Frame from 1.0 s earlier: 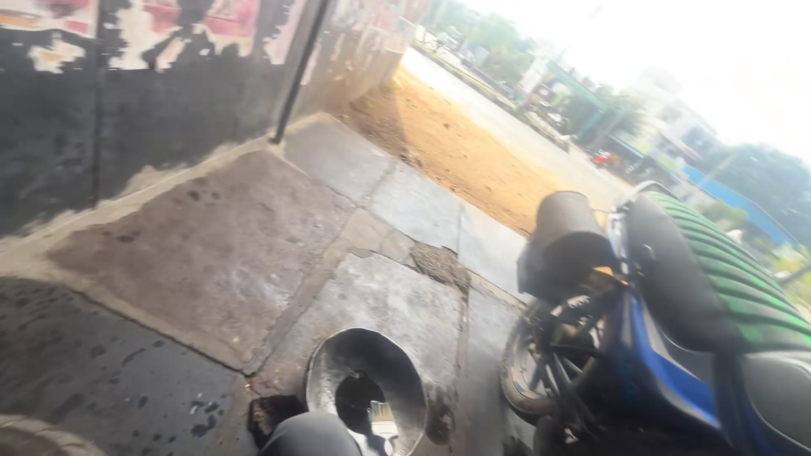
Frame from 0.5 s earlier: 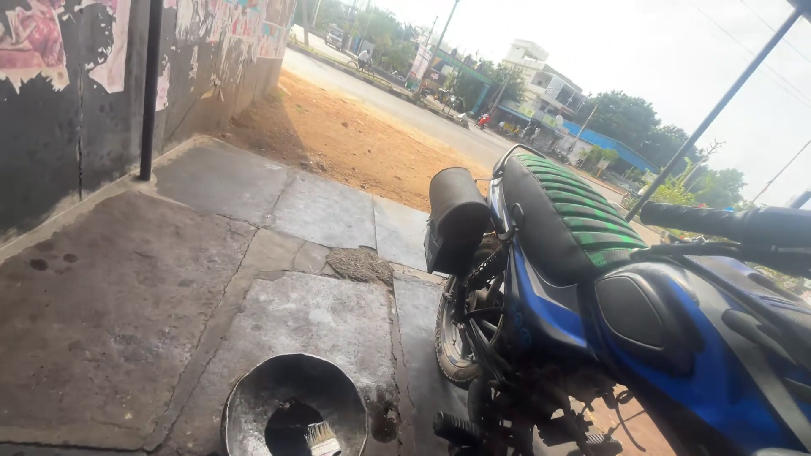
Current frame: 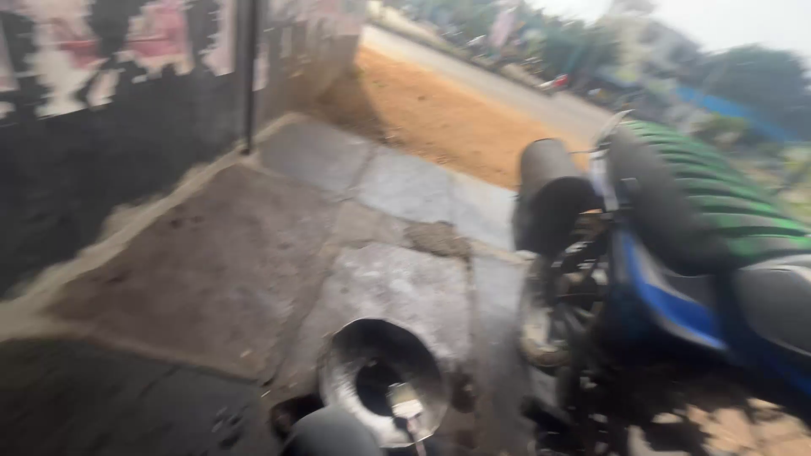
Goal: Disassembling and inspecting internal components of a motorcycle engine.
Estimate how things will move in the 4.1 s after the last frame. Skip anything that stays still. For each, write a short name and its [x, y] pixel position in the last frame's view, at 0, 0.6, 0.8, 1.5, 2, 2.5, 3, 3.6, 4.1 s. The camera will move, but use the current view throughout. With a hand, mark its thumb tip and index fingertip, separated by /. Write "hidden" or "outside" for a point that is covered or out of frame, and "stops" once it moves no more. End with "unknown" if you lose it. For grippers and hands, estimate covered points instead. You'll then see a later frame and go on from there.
right hand: [207, 426]/[209, 404] outside outside outside outside outside outside outside outside

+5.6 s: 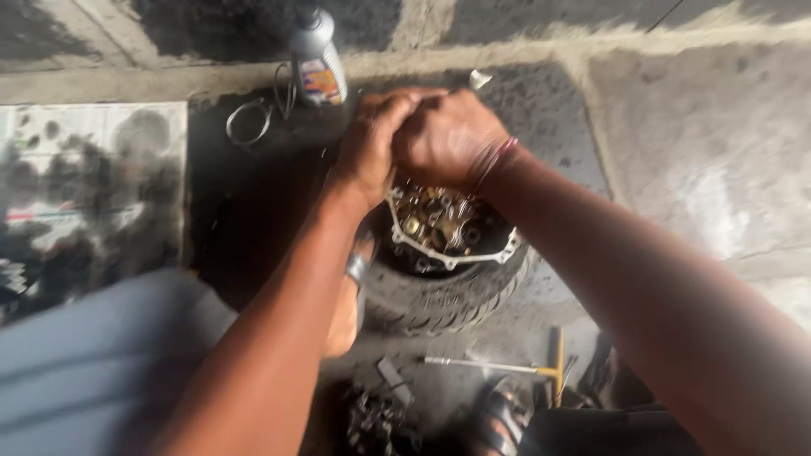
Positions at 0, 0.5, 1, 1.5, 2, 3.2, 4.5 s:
yellow T-handle socket wrench: hidden [428, 164] [430, 150] [432, 143] [440, 154] [452, 155] [437, 152]
left hand: [421, 100]/[452, 105] [433, 184]/[431, 184] [437, 161]/[438, 168] [439, 173]/[437, 169] [439, 169]/[429, 171] [447, 176]/[436, 173] [435, 170]/[441, 159]
right hand: [427, 142]/[432, 141] [414, 195]/[432, 119] [431, 147]/[457, 127] [432, 160]/[417, 109] [440, 152]/[456, 114] [444, 137]/[433, 123] [445, 131]/[435, 118]

